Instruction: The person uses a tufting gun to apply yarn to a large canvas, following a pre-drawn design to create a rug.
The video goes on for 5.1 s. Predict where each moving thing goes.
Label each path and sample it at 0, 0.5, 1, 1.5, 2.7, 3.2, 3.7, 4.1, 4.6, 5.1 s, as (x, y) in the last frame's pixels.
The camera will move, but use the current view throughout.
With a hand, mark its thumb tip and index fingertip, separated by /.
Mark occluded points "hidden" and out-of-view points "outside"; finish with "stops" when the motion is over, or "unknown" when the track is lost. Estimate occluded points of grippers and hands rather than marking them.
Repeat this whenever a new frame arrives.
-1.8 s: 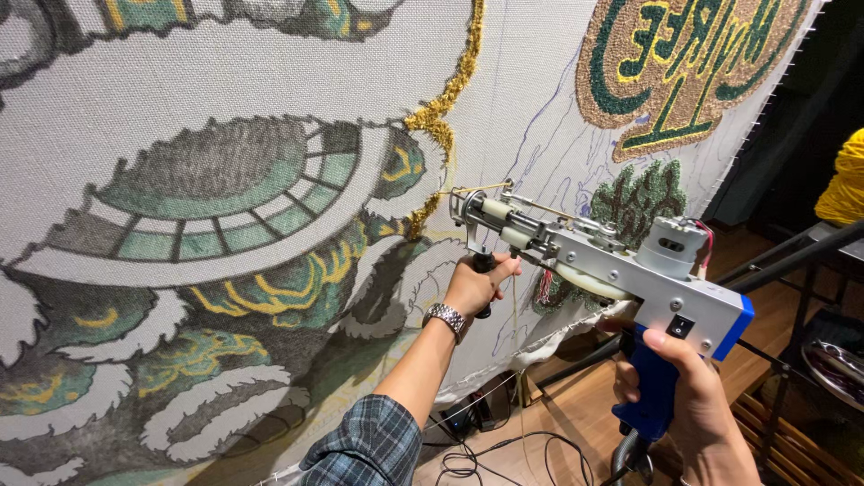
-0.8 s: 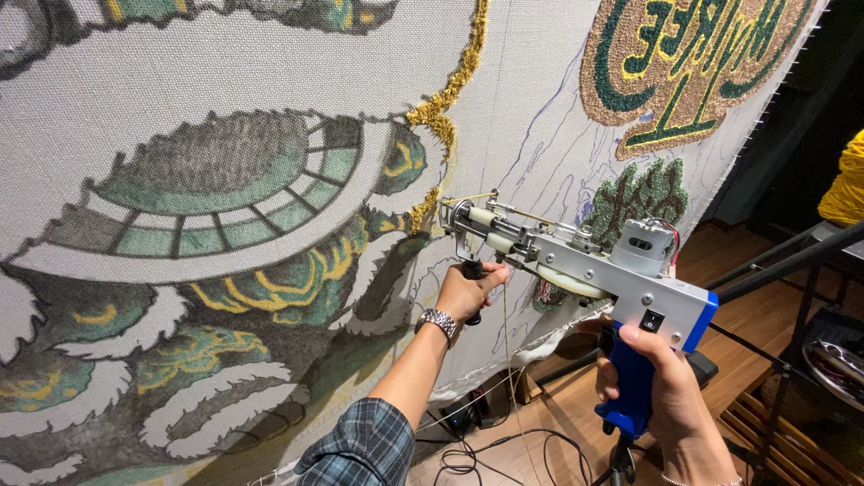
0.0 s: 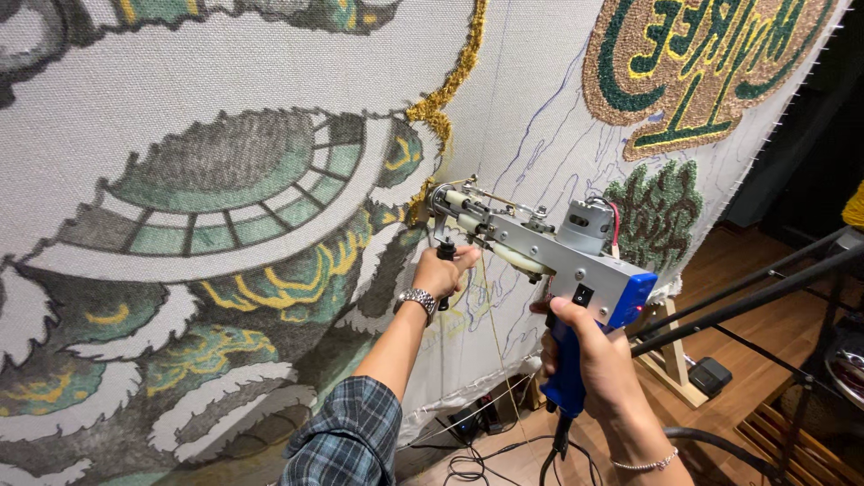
silver and blue tufting gun: (562, 262) (570, 253) (580, 249) (620, 267) (616, 285) (620, 286) (613, 278) (595, 273) (562, 266) (563, 250)
yellow yarn strand: (493, 324) (485, 313) (484, 309) (512, 327) (512, 339) (506, 338) (503, 338) (500, 336) (489, 322) (480, 309)
left hand: (480, 254)/(476, 254) (483, 243)/(478, 242) (489, 239)/(482, 236) (518, 257)/(515, 259) (516, 280)/(514, 279) (518, 280)/(514, 279) (517, 276)/(511, 275) (508, 267)/(499, 268) (477, 253)/(472, 256) (481, 240)/(474, 239)
right hand: (560, 304)/(547, 316) (564, 293)/(552, 313) (578, 291)/(565, 302) (645, 330)/(633, 339) (639, 339)/(611, 336) (644, 341)/(626, 353) (635, 331)/(618, 339) (611, 322)/(588, 330) (556, 307)/(545, 323) (556, 292)/(546, 310)

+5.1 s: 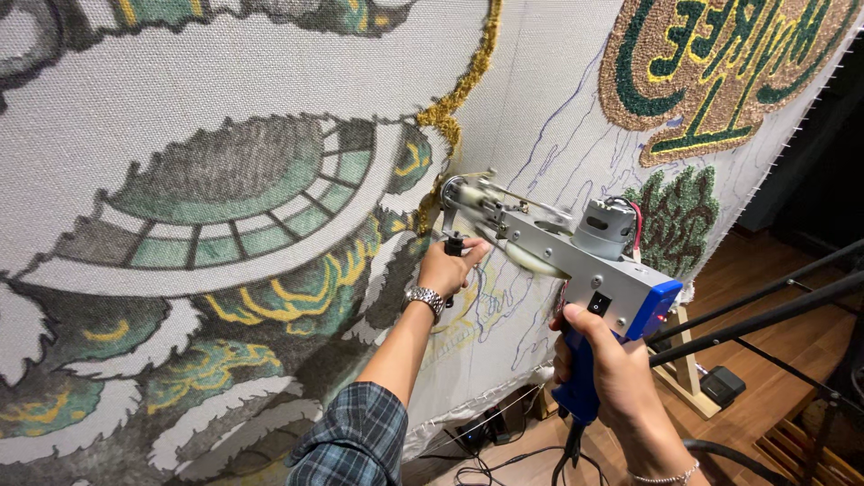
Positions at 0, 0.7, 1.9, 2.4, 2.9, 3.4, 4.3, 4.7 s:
silver and blue tufting gun: (578, 263) (602, 267) (647, 302) (635, 294) (584, 278) (578, 275) (612, 275) (693, 290)
yellow yarn strand: (489, 321) (524, 325) (520, 360) (518, 356) (506, 341) (503, 328) (524, 331) (533, 353)
left hand: (490, 249)/(482, 248) (504, 252)/(496, 240) (530, 290)/(531, 294) (522, 288)/(521, 295) (495, 264)/(490, 261) (484, 254)/(479, 251) (508, 254)/(497, 243) (550, 271)/(547, 265)
right hand: (573, 310)/(561, 328) (611, 324)/(606, 337) (680, 369)/(659, 374) (666, 354)/(646, 371) (588, 330)/(579, 343) (577, 323)/(567, 340) (621, 334)/(598, 342) (732, 358)/(692, 365)

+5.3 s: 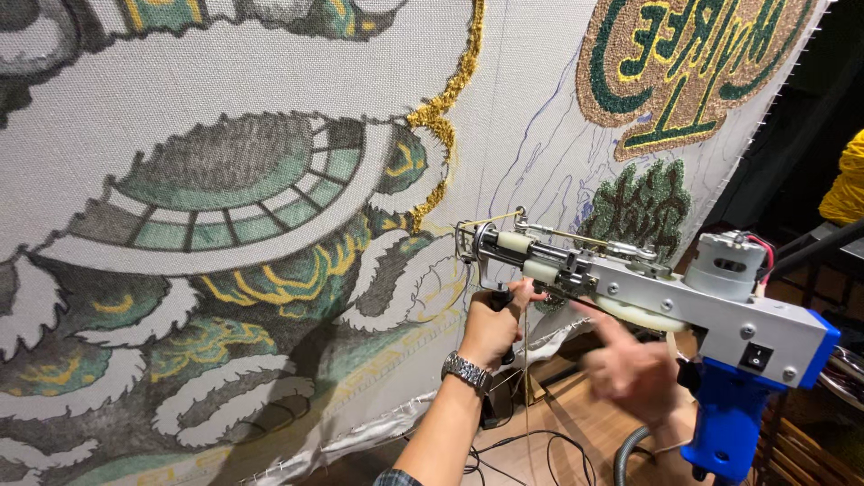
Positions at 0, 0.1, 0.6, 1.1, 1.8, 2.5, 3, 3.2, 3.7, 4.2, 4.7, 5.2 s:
silver and blue tufting gun: (678, 304) (684, 298) (501, 224) (457, 297) (452, 357) (441, 347) (455, 354) (460, 352) (472, 358) (481, 368) (526, 338) (588, 271)
yellow yarn strand: (525, 351) (519, 373) (555, 394) (633, 227) (436, 333) (436, 333) (436, 333) (436, 333) (436, 333) (436, 333) (436, 333) (495, 373)
left hand: (528, 282)/(536, 289) (527, 280)/(537, 287) (385, 273)/(388, 264) (357, 339)/(362, 339) (348, 374)/(351, 376) (354, 359)/(354, 361) (366, 357)/(367, 358) (369, 359)/(372, 357) (377, 359)/(377, 355) (381, 361)/(378, 357) (407, 337)/(411, 346) (474, 279)/(474, 276)
right hand: (646, 348)/(595, 327) (550, 381)/(526, 361) (695, 429)/(694, 433) (794, 34)/(727, 58) (462, 221)/(456, 195) (428, 275)/(409, 246) (429, 270)/(422, 254) (429, 266)/(423, 250) (429, 261)/(426, 247) (432, 254)/(427, 244) (585, 331)/(577, 327) (627, 313)/(601, 315)

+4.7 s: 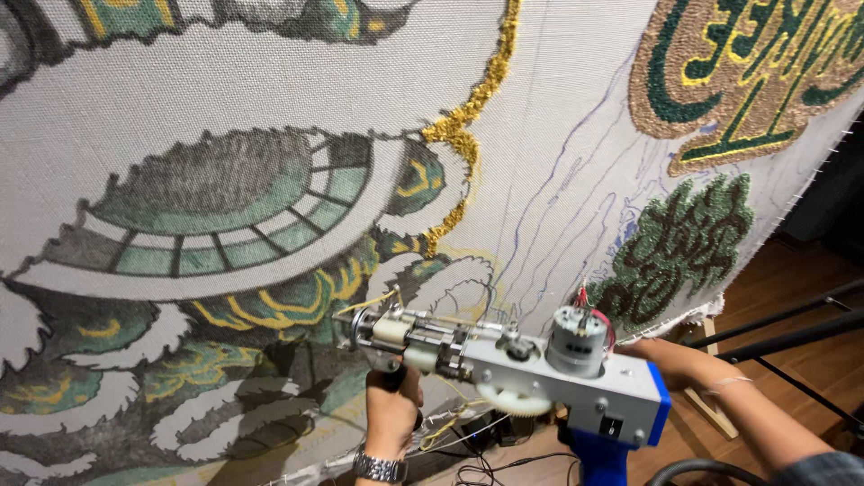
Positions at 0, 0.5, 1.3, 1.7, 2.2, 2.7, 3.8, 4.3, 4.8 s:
silver and blue tufting gun: (547, 381) (627, 316) (630, 342) (629, 340) (617, 336) (612, 328) (624, 336) stops
yellow yarn strand: (443, 429) (496, 482) (508, 429) (498, 433) (492, 436) (488, 417) stops
left hand: (414, 366)/(418, 376) (491, 313)/(492, 307) (505, 319)/(507, 324) (504, 321)/(506, 330) (498, 325)/(497, 333) (497, 310)/(493, 314) (503, 316)/(497, 305) stops
right hand: (618, 373)/(608, 365) (673, 376)/(639, 368) (646, 401)/(644, 404) (641, 399)/(641, 404) (633, 395)/(633, 394) (617, 386)/(620, 388) (638, 387)/(640, 384) stops

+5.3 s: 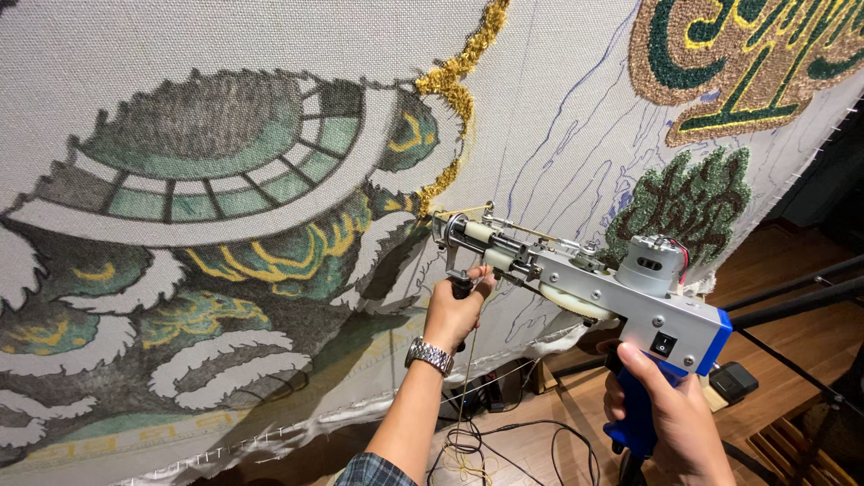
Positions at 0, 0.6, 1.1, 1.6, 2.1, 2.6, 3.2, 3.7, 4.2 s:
silver and blue tufting gun: (613, 297) (612, 294) (607, 290) (571, 285) (545, 288) (544, 283) (563, 293) (629, 322) (624, 324)
yellow yarn strand: (470, 362) (470, 360) (470, 357) (465, 349) (455, 340) (452, 337) (452, 340) (485, 362) (491, 366)
left hand: (493, 279)/(491, 272) (492, 278)/(489, 270) (491, 274)/(487, 268) (476, 262)/(471, 260) (457, 250)/(458, 259) (458, 244)/(456, 253) (471, 257)/(464, 251) (504, 274)/(505, 288) (504, 282)/(505, 294)
right hand: (624, 347)/(628, 346) (622, 343)/(625, 344) (617, 339)/(620, 340) (569, 337)/(572, 343) (529, 339)/(535, 356) (531, 333)/(535, 350) (551, 347)/(556, 361) (634, 388)/(633, 395) (632, 384)/(629, 391)

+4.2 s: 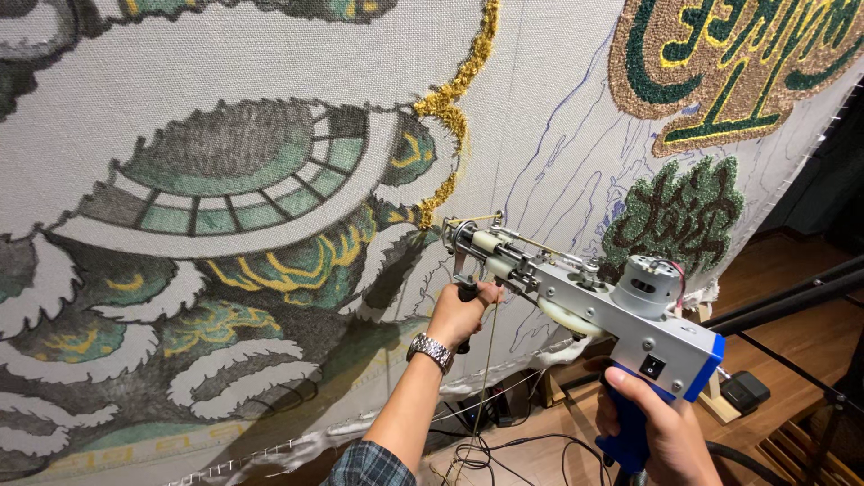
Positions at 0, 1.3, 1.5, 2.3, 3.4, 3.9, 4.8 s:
silver and blue tufting gun: (607, 319) (589, 315) (588, 313) (539, 289) (570, 291) (624, 308) (596, 306)
yellow yarn strand: (487, 364) (466, 368) (465, 367) (450, 346) (458, 345) (483, 357) (474, 364)
left hand: (497, 285)/(499, 296) (479, 306)/(475, 315) (482, 302)/(476, 310) (465, 267)/(459, 263) (480, 270)/(471, 262) (506, 279)/(502, 281) (496, 292)/(492, 299)
right hand: (614, 372)/(613, 381) (593, 363)/(578, 362) (592, 361)/(577, 359) (532, 335)/(541, 347) (568, 340)/(569, 346) (631, 358)/(626, 348) (607, 357)/(586, 358)

